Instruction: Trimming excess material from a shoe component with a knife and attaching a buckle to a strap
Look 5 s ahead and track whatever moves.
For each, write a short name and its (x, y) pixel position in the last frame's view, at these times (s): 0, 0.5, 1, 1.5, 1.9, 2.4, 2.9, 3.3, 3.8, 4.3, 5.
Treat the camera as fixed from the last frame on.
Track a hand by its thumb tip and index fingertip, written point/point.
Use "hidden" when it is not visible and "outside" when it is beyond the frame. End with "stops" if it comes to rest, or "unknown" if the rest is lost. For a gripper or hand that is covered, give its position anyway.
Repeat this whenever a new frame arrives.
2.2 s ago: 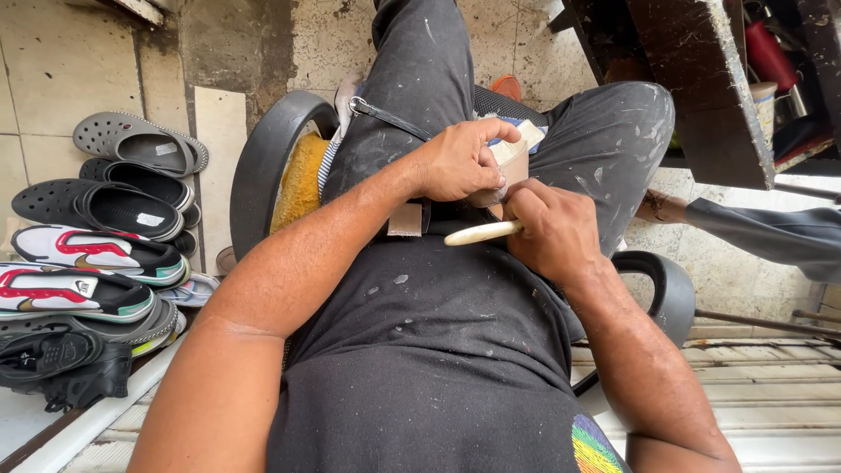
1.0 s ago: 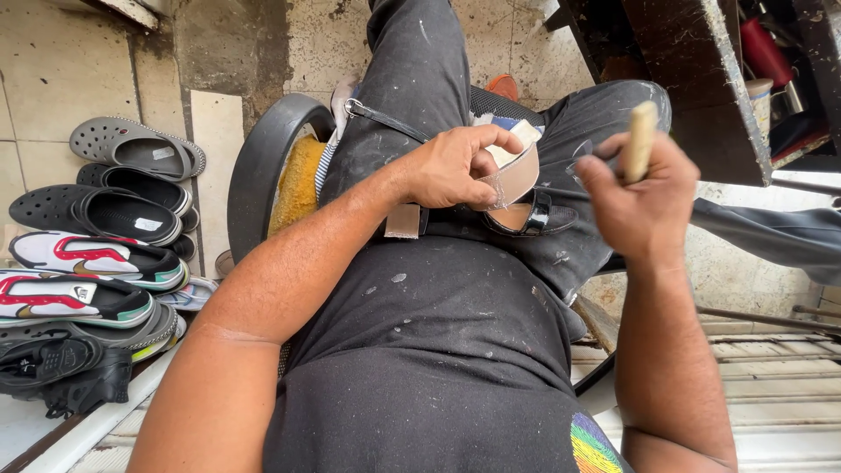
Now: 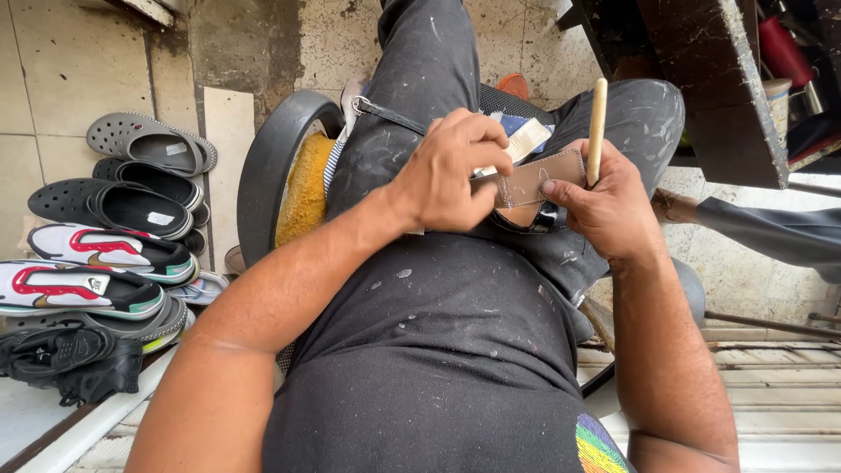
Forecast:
knife with cream handle: (593, 173) (589, 176) (579, 199) (659, 222) (527, 221) (545, 199) (762, 226) (647, 270) (563, 303) (567, 292) (562, 301)
beige and cream strap: (532, 183) (534, 179) (522, 197) (530, 169) (520, 173) (507, 186) (531, 179) (467, 245) (462, 246) stops
left hand: (488, 186)/(505, 176) (508, 200)/(501, 204) (494, 200)/(515, 170) (506, 175)/(529, 149) (510, 176)/(523, 169) (505, 198)/(525, 183) (495, 200)/(525, 168) (452, 220)/(471, 230) (455, 247)/(485, 216) (462, 248)/(478, 216) (461, 250)/(477, 214)
right hand: (543, 184)/(564, 167) (542, 184)/(561, 162) (531, 211)/(549, 171) (627, 198)/(620, 200) (517, 207)/(526, 210) (533, 203)/(545, 196) (804, 199)/(713, 202) (582, 259)/(616, 258) (515, 267)/(531, 277) (507, 263)/(517, 268) (507, 267)/(515, 276)

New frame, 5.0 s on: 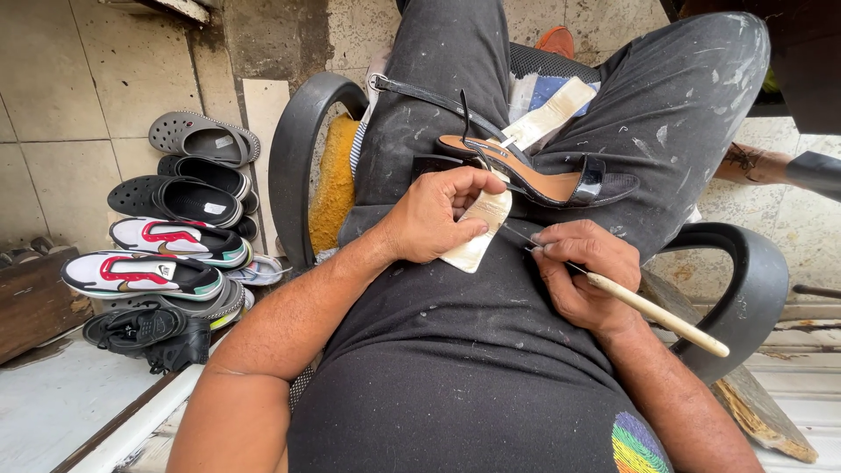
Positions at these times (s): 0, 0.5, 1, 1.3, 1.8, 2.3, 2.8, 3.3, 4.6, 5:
knife with cream handle: (597, 281) (622, 236) (621, 216) (618, 181) (622, 184) (593, 204) (540, 201) (668, 159) (649, 206) (615, 245)
left hand: (485, 227)/(502, 188) (482, 226)/(501, 189) (483, 226)/(502, 190) (483, 223)/(503, 187) (482, 224)/(504, 188) (483, 216)/(499, 166) (485, 217)/(500, 163) (479, 217)/(498, 172) (481, 201)/(493, 191) (478, 199)/(493, 186)
right hand: (534, 244)/(542, 255) (549, 226)/(567, 226) (549, 214)/(572, 206) (561, 205)/(589, 176) (561, 200)/(595, 176) (564, 234)/(566, 242) (522, 213)/(528, 211) (591, 197)/(638, 195) (592, 201)/(573, 206) (524, 219)/(543, 220)

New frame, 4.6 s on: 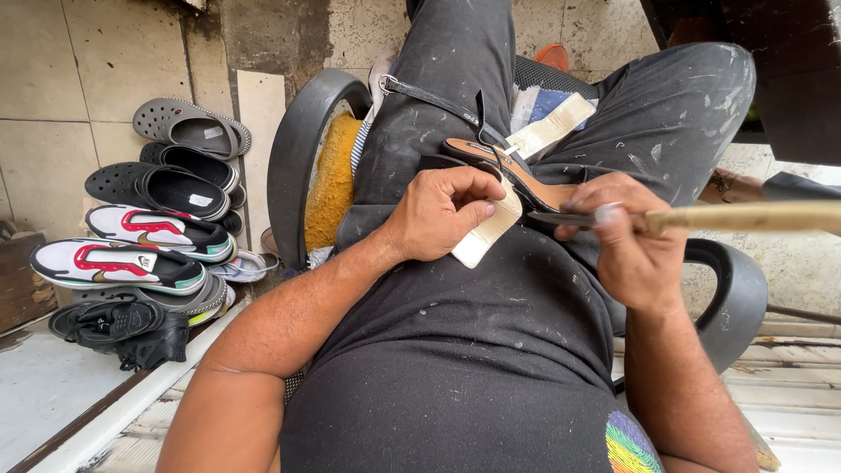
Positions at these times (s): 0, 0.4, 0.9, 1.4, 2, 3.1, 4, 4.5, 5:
knife with cream handle: (657, 219) (620, 255) (594, 276) (599, 273) (531, 220) (585, 211) (640, 245) (626, 250) (631, 245)
beige and cream strap: (494, 221) (490, 222) (492, 226) (493, 228) (490, 238) (496, 225) (495, 233) stops
left hand: (489, 206)/(501, 197) (485, 204)/(500, 192) (485, 211)/(501, 193) (486, 217)/(503, 190) (489, 228)/(505, 163) (480, 220)/(485, 136) (496, 224)/(513, 192) stops
right hand: (603, 211)/(582, 216) (532, 226)/(551, 228) (521, 233)/(533, 243) (526, 223)/(540, 234) (510, 209)/(536, 235) (567, 210)/(582, 220) (550, 234)/(576, 231) (539, 236)/(563, 239) (543, 232)/(567, 233)

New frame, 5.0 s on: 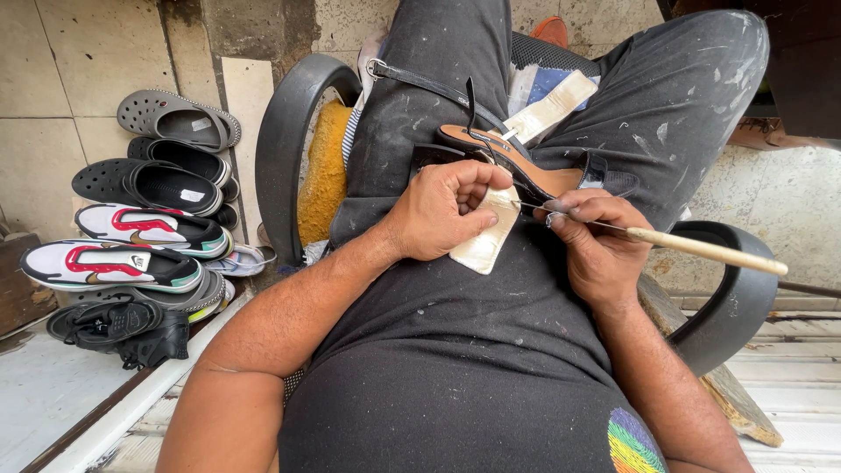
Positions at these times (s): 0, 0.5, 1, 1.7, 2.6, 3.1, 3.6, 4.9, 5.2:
knife with cream handle: (639, 234) (634, 234) (634, 233) (628, 251) (634, 249) (636, 249) (556, 201) (574, 158) (553, 179)
left hand: (493, 217)/(509, 180) (494, 220)/(509, 181) (494, 220)/(509, 177) (496, 222)/(508, 177) (494, 218)/(509, 174) (492, 220)/(506, 177) (497, 211)/(500, 150) (485, 216)/(496, 146) (496, 207)/(500, 187)
right hand: (545, 222)/(571, 223) (539, 225)/(565, 225) (542, 220)/(568, 220) (537, 223)/(559, 228) (546, 224)/(568, 232) (552, 216)/(572, 223) (522, 203)/(540, 204) (546, 200)/(560, 201) (511, 223)/(537, 216)

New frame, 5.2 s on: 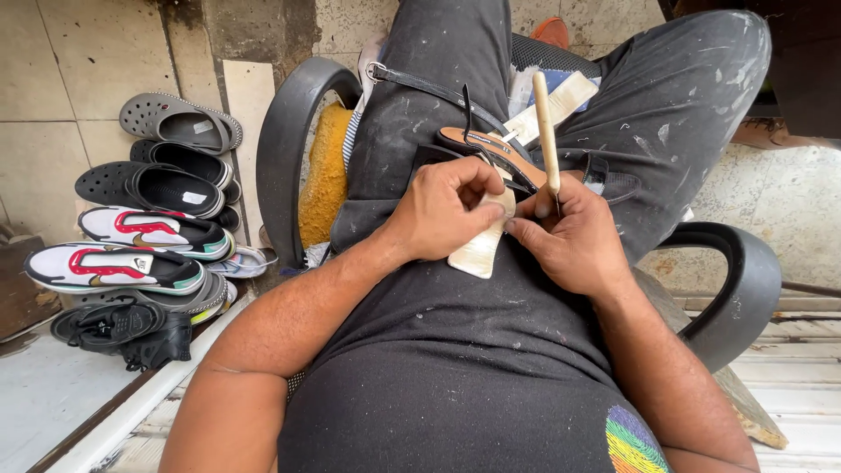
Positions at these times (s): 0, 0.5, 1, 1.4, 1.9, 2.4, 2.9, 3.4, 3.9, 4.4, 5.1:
knife with cream handle: (553, 181) (548, 188) (543, 189) (557, 191) (604, 110) (670, 74) (662, 73) (589, 119) (584, 236) (577, 234) (577, 234)
beige and cream strap: (489, 230) (502, 225) (500, 224) (502, 228) (570, 157) (568, 142) (579, 130) (530, 143) (536, 158) stops
black buckle with beige tab: (430, 155) (430, 155) (430, 155) (430, 155) (430, 155) (430, 155) (430, 155) (430, 155) (434, 178) (509, 166) (584, 162)
left hand: (496, 210)/(500, 190) (488, 198)/(502, 183) (486, 201)/(499, 180) (483, 195)/(501, 182) (495, 145)/(534, 104) (540, 130)/(562, 112) (552, 115)/(573, 114) (523, 122)/(563, 102) (422, 187)/(432, 186) (458, 161)/(488, 147) (534, 160)/(557, 104)
right hand: (512, 225)/(537, 218) (514, 225)/(540, 224) (509, 223)/(535, 223) (513, 226)/(525, 217) (561, 153)/(560, 146) (597, 110)/(611, 102) (595, 123)/(623, 101) (561, 147)/(580, 136) (600, 267)/(600, 232) (557, 256)/(586, 164) (580, 200)/(602, 132)

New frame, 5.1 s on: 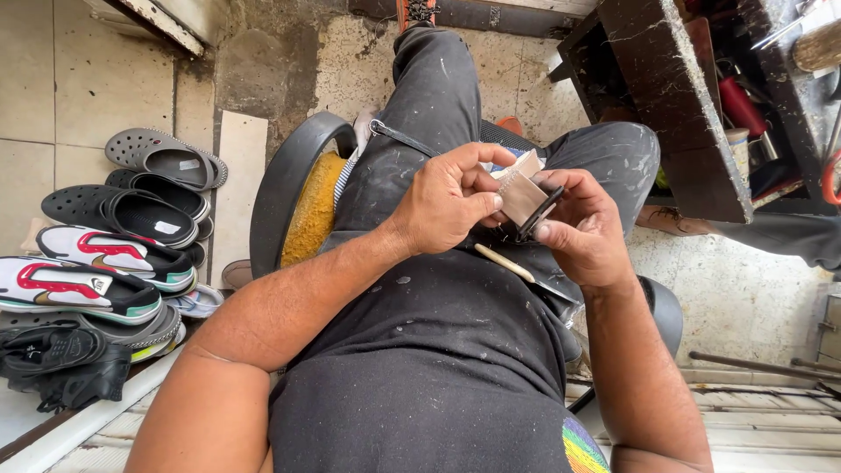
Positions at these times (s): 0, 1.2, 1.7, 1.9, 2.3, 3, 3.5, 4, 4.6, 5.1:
beige and cream strap: (523, 164) hidden (498, 204) (500, 204) (495, 208) (537, 171) (532, 186) (516, 199) (517, 206) (509, 200)
black buckle with beige tab: (534, 208) (529, 180) (542, 175) (542, 181) (546, 193) (538, 201) (618, 171) (548, 182) (539, 188) (551, 194)
left hand: (498, 200)/(514, 161) (516, 181)/(520, 181) (533, 167)/(540, 158) (531, 167)/(542, 157) (512, 196)/(539, 161) (498, 196)/(507, 164) (503, 171)/(527, 141) (532, 191)/(552, 167) (523, 199)/(549, 161) (533, 146)/(534, 149)
right hand: (531, 232)/(546, 185) (526, 206)/(542, 194) (551, 174)/(557, 164) (549, 191)/(561, 153) (538, 224)/(572, 138) (555, 223)/(577, 156) (620, 182)/(633, 142) (535, 192)/(548, 161) (547, 192)/(556, 163) (550, 218)/(575, 157)

